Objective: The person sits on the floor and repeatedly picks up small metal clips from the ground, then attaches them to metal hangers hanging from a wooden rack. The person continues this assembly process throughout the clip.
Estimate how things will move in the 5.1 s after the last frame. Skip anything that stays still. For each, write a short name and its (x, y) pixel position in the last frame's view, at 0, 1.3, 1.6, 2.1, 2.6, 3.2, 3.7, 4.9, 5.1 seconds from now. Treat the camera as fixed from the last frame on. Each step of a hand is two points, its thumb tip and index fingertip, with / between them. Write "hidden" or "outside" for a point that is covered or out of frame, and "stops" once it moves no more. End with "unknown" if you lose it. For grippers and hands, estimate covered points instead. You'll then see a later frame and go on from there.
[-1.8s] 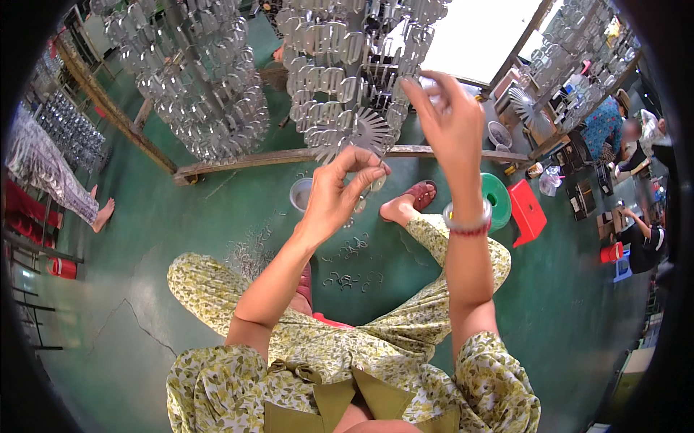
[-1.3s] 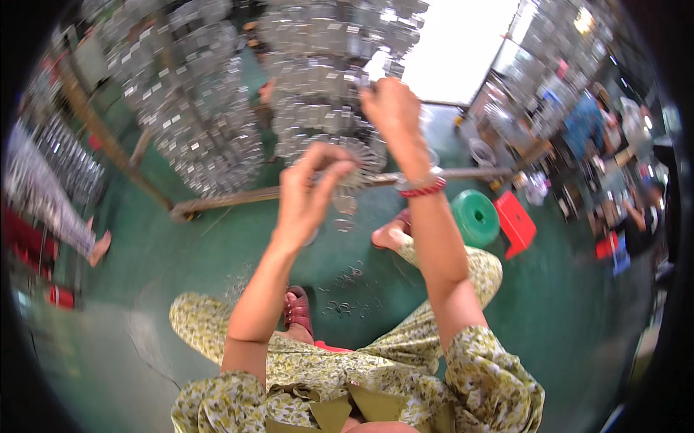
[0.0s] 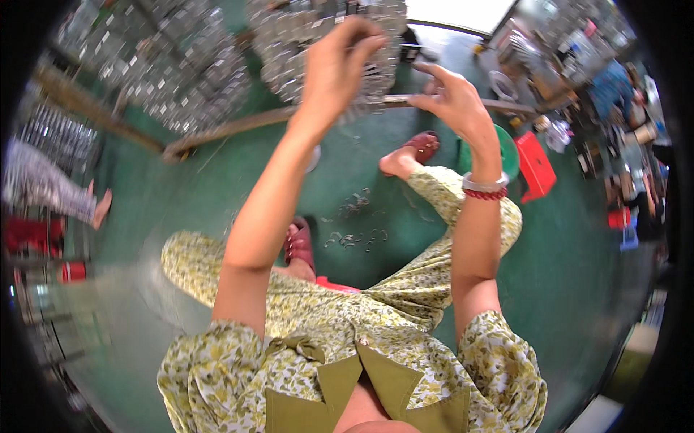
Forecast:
spoked metal hanger with buckles: (309, 43) (309, 43) (309, 43) (309, 43) (309, 43) (309, 43) (309, 43) (334, 33) (339, 30)
chain of metal buckles: hidden (387, 86) (388, 80) (388, 71) (405, 40) (407, 37) (420, 40) (422, 18) (423, 15)
small wire hook: hidden hidden hidden (341, 191) (367, 173) (382, 111) (392, 113) hidden hidden
left hand: (376, 41)/(372, 39) (325, 194)/(327, 191) (351, 198)/(353, 195) (339, 195)/(340, 193) (361, 172)/(361, 170) (379, 116)/(381, 117) (370, 128)/(376, 126) (363, 111)/(371, 109) (362, 111)/(370, 109)
right hand: (407, 99)/(414, 64) (389, 91)/(393, 85) (382, 93)/(386, 88) (385, 96)/(389, 92) (389, 94)/(392, 99) (390, 106)/(390, 108) (392, 116)/(398, 115) (384, 104)/(391, 101) (384, 104)/(390, 102)

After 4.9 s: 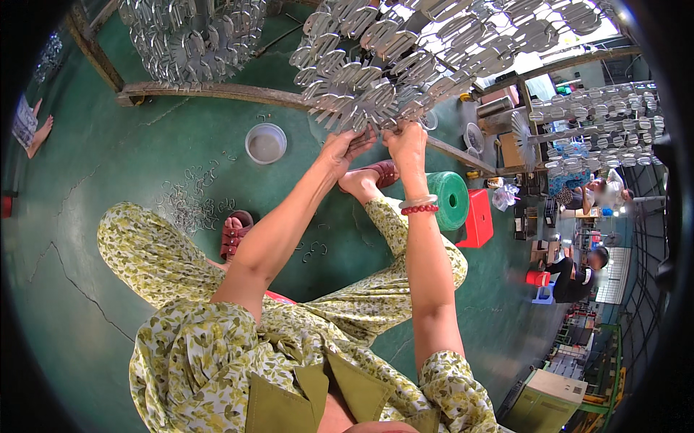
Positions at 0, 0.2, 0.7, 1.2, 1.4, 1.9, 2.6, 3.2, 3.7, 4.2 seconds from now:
spoked metal hanger with buckles: (401, 56) (407, 56) (408, 37) (413, 28) (408, 45) (396, 58) hidden hidden (362, 89) (362, 89)
chain of metal buckles: hidden hidden hidden hidden (449, 78) (439, 86) hidden hidden (404, 101) (429, 86)
small wire hook: hidden hidden hidden hidden hidden hidden hidden hidden (351, 143) (366, 142)
left hand: (360, 128)/(367, 129) (360, 128)/(366, 129) (358, 129)/(363, 127) (357, 124)/(363, 118) (341, 124)/(348, 114) (344, 121)/(353, 116) (308, 198)/(307, 196) (313, 202)/(313, 200) (345, 149)/(348, 148) (360, 145)/(363, 145)
right hand: (384, 131)/(391, 130) (384, 131)/(390, 131) (392, 133)/(395, 131) (361, 113)/(370, 111) (383, 120)/(385, 124) (389, 122)/(393, 126) (382, 128)/(386, 130) (377, 124)/(380, 123) (374, 137)/(376, 139) (377, 138)/(379, 136)

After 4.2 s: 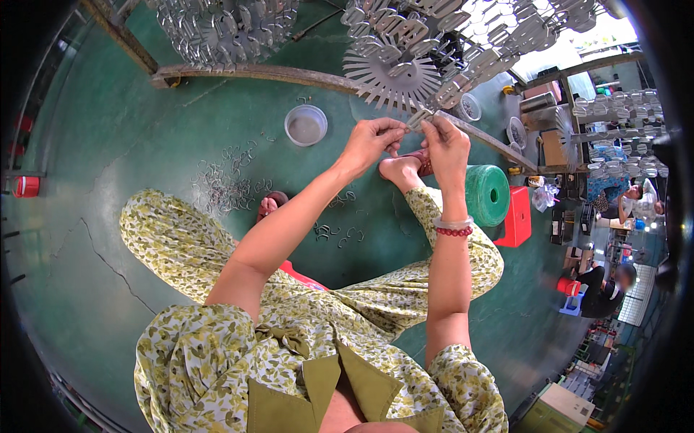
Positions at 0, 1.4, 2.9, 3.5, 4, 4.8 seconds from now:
spoked metal hanger with buckles: (428, 43) (456, 43) (463, 17) outside outside (433, 26)
chain of metal buckles: (477, 71) (513, 75) (518, 68) hidden hidden hidden
left hand: (403, 131)/(406, 131) (404, 105)/(408, 109) (398, 119)/(401, 104) (388, 120)/(387, 100) (387, 121)/(386, 105) (401, 113)/(394, 98)
right hand: (422, 124)/(424, 122) (427, 123)/(434, 128) (430, 126)/(434, 124) (469, 103)/(473, 93) (473, 73)/(473, 74) (423, 124)/(431, 107)

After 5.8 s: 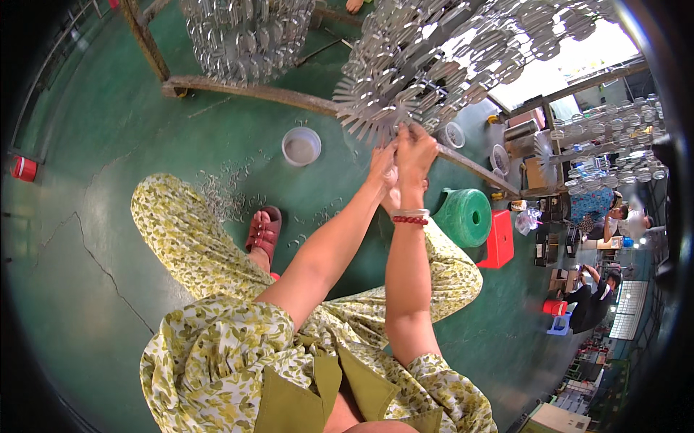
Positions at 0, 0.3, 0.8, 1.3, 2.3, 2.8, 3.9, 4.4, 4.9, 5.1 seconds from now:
spoked metal hanger with buckles: (434, 60) (408, 79) (410, 87) (410, 87) (410, 87) (410, 87) (433, 56) (430, 57) (427, 67) (424, 71)
chain of metal buckles: hidden (461, 92) (437, 118) (445, 115) (459, 108) (468, 113) (499, 71) (497, 79) (496, 85) (495, 85)
small wire hook: hidden hidden hidden (331, 196) (409, 150) (409, 160) hidden hidden hidden hidden
left hand: (403, 143)/(401, 132) (386, 144)/(390, 132) (387, 151)/(392, 139) (330, 195)/(329, 192) (405, 149)/(406, 148) (405, 163)/(407, 162) (393, 122)/(400, 125) (392, 131)/(399, 133) (390, 137)/(398, 139) (389, 139)/(397, 141)
right hand: (402, 125)/(408, 127) (416, 135)/(419, 140) (425, 127)/(427, 130) (428, 135)/(428, 136) (418, 152)/(421, 149) (416, 160)/(418, 157) (424, 130)/(428, 126) (419, 135)/(423, 133) (417, 139)/(421, 137) (415, 141)/(419, 139)

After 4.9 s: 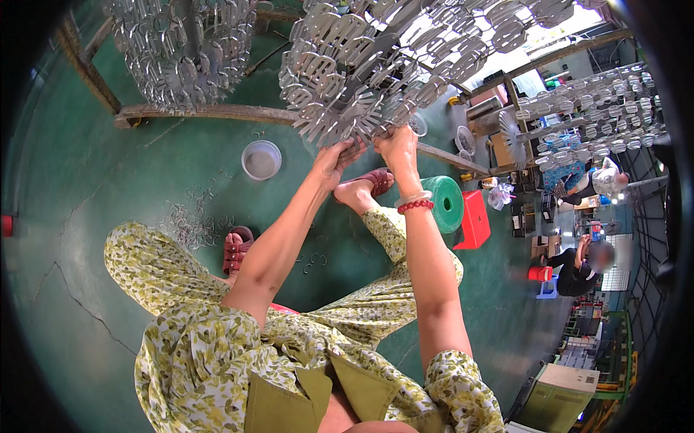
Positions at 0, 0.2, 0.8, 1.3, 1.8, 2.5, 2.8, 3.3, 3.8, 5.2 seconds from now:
spoked metal hanger with buckles: (380, 65) (377, 69) (371, 61) (369, 52) (373, 62) (341, 101) stops
chain of metal buckles: (455, 71) (454, 72) (431, 83) hidden hidden hidden hidden hidden hidden hidden
silver metal buckle: hidden hidden hidden hidden hidden (362, 136) (368, 138) (350, 154) (357, 201) (394, 212)
left hand: (349, 140)/(357, 140) (349, 142)/(357, 142) (346, 146)/(350, 144) (340, 143)/(344, 136) (323, 149)/(332, 136) (355, 145)/(351, 134) (363, 133)/(360, 125) (350, 142)/(347, 139) (353, 185)/(349, 185) (273, 272)/(272, 267)
right hand: (377, 137)/(381, 134) (375, 140)/(380, 137) (373, 141)/(376, 141) (341, 137)/(348, 127) (367, 136)/(363, 143) (370, 140)/(372, 140) (365, 146)/(375, 132) (377, 128)/(385, 128) (362, 200)/(359, 188) (397, 214)/(396, 205)

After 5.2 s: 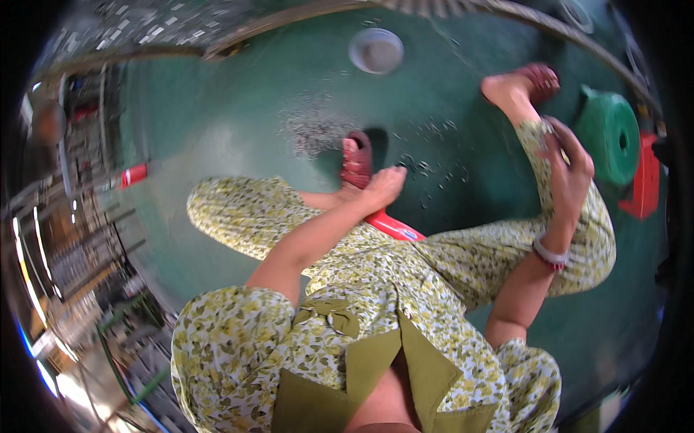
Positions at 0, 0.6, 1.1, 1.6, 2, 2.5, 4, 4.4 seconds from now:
silver metal buckle: (545, 132) (507, 128) (462, 97) (455, 105) (457, 103) (456, 101) (448, 113) (428, 68)
pile of wire hooks: (314, 128) (314, 128) (343, 110) (346, 109) (347, 112) (352, 110) (345, 124) (283, 121)
left hand: (400, 184)/(400, 177) (388, 105)/(375, 96) (367, 125)/(362, 118) (336, 105)/(332, 101) (324, 120)/(323, 112) (337, 120)/(332, 110) (341, 111)/(336, 109) (378, 47)/(386, 45)
right hand: (549, 136)/(550, 121) (509, 120)/(511, 110) (463, 91)/(462, 81) (459, 101)/(456, 89) (462, 99)/(459, 87) (460, 97)/(458, 86) (457, 106)/(452, 95) (434, 72)/(434, 54)

